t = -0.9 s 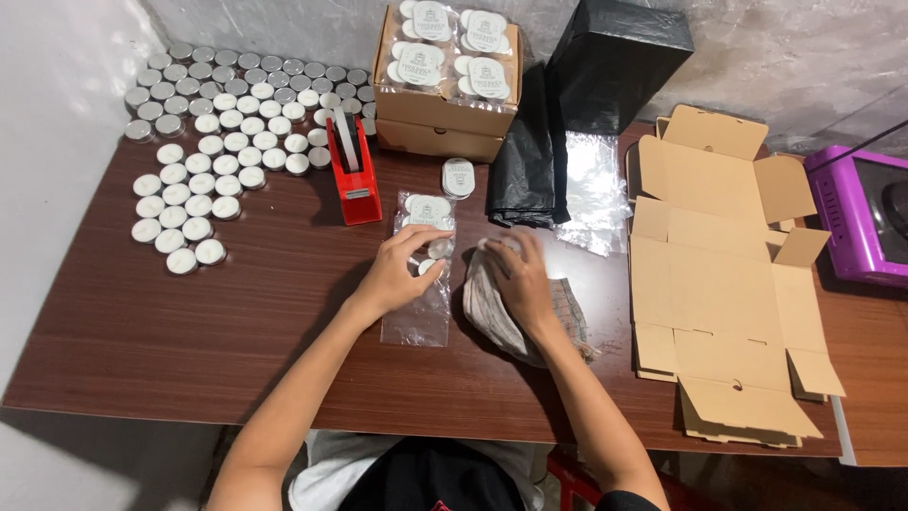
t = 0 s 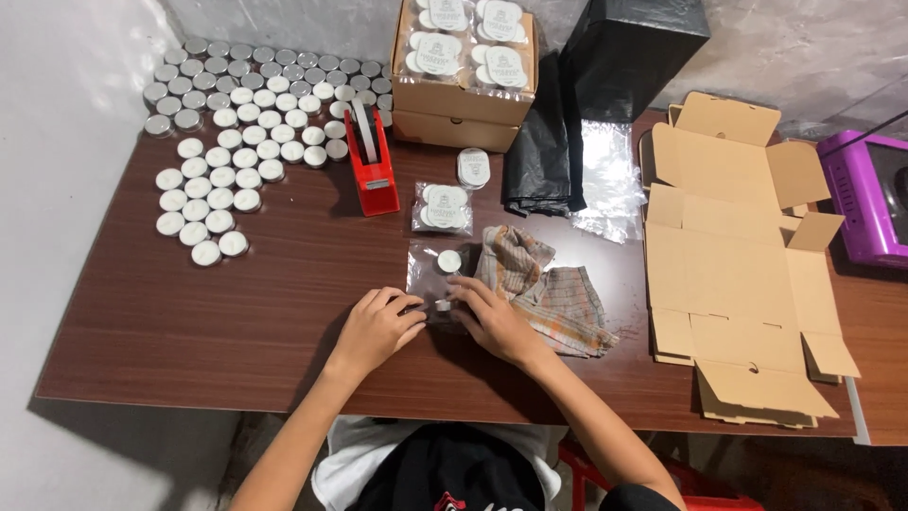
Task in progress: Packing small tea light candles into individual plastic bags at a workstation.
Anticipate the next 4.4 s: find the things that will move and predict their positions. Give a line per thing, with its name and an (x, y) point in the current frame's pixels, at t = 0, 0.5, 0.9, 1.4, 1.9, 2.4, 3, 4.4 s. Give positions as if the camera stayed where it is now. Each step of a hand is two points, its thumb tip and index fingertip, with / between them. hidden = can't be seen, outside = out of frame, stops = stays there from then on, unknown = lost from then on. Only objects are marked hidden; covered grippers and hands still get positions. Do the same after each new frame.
white tea light candle: (443, 305) (443, 300) (446, 299) (444, 303) (437, 304) (435, 291) (430, 254) (430, 254)
white tea light candle: (233, 244) (233, 244) (233, 244) (233, 244) (233, 244) (233, 244) (233, 244) (282, 257)
left hand: (420, 326)/(417, 320) (423, 319)/(418, 313) (421, 323)/(419, 319) (420, 316)/(422, 311) (421, 308)/(423, 305) (423, 311)/(425, 307) (425, 330)/(425, 321) (294, 269)/(280, 243)
right hand: (453, 314)/(450, 299) (453, 307)/(449, 295) (454, 307)/(450, 295) (453, 310)/(450, 299) (441, 318)/(438, 311) (440, 313)/(447, 310) (448, 315)/(448, 291) (455, 298)/(455, 256)

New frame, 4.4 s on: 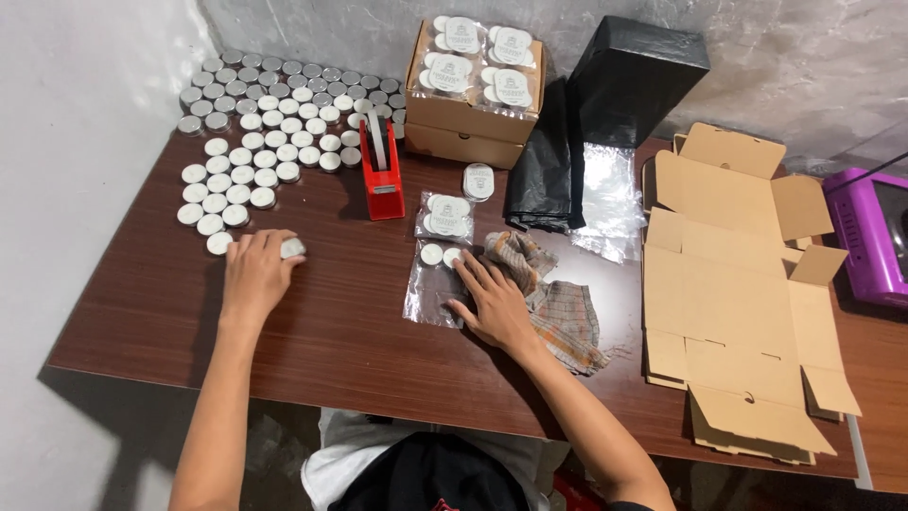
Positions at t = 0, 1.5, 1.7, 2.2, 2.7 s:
white tea light candle: (291, 248) (439, 247) (445, 246) (461, 255) (467, 264)
left hand: (301, 261)/(290, 236) (448, 258)/(444, 235) (452, 260)/(449, 232) (464, 266)/(461, 242) (470, 279)/(469, 254)
right hand: (451, 300)/(454, 260) (456, 291)/(461, 254) (496, 264)/(506, 241) (499, 262)/(499, 242) (481, 272)/(478, 252)

